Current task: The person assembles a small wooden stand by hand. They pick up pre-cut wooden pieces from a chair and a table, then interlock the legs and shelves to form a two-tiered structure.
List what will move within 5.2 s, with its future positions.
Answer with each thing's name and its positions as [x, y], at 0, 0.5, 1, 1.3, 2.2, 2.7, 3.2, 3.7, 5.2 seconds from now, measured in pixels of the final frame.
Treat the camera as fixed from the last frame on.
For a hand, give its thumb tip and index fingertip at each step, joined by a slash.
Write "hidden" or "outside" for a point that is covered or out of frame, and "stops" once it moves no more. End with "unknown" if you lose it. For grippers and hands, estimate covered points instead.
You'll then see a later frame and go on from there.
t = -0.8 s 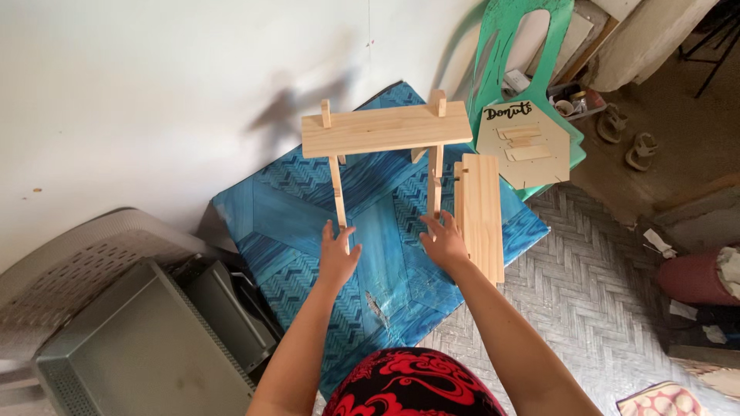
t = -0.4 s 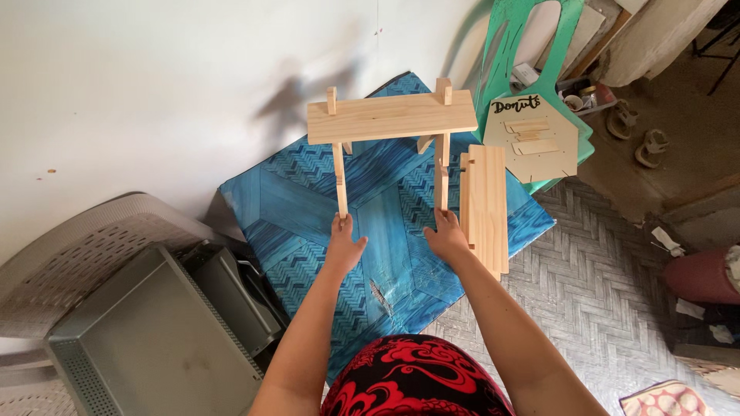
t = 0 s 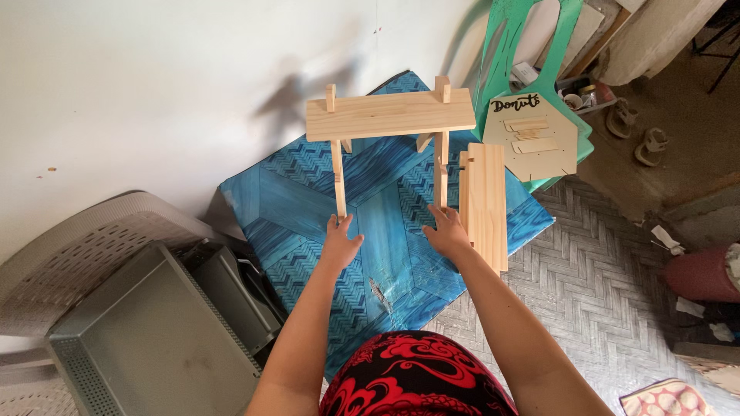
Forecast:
notched wooden shelf plank: [487, 207] [484, 206] [490, 201] [500, 187] [427, 232] [416, 255] [399, 240] [392, 205] [391, 192]
left hand: [361, 236]/[348, 214] [341, 215]/[337, 208] [366, 215]/[365, 207] [409, 234]/[406, 219] [345, 252]/[356, 236] [325, 250]/[330, 238] [317, 248]/[314, 230] [320, 222]/[316, 206] [322, 208]/[317, 195]
right hand: [426, 228]/[433, 205] [461, 231]/[492, 208] [463, 231]/[511, 211] [457, 214]/[519, 216] [520, 225]/[527, 211] [508, 258]/[504, 241] [487, 236]/[481, 226] [470, 199]/[467, 192] [442, 191]/[454, 148]

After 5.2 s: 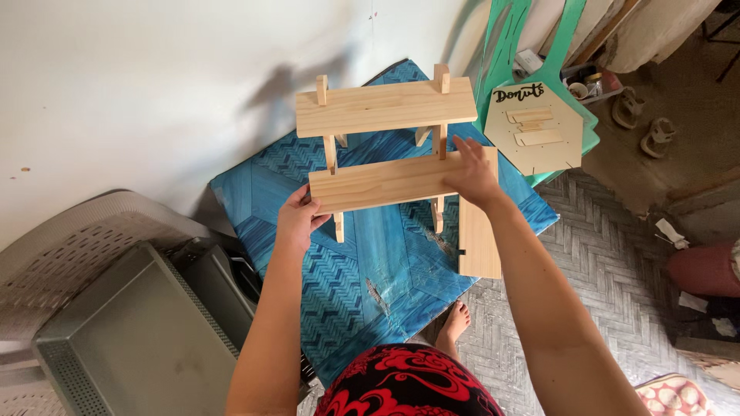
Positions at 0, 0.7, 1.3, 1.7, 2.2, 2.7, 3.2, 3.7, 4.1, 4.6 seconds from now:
left hand: [317, 199]/[313, 185] [319, 197]/[315, 183] [317, 196]/[314, 184] [318, 199]/[314, 187] [311, 188]/[311, 179] [316, 176]/[311, 169] [338, 147]/[330, 151] [333, 152]/[328, 154] stops
right hand: [443, 182]/[455, 137] [437, 204]/[451, 129] [432, 174]/[442, 126] [426, 141]/[447, 131] [433, 154]/[447, 143] [377, 208]/[380, 220] [359, 190]/[356, 195] stops

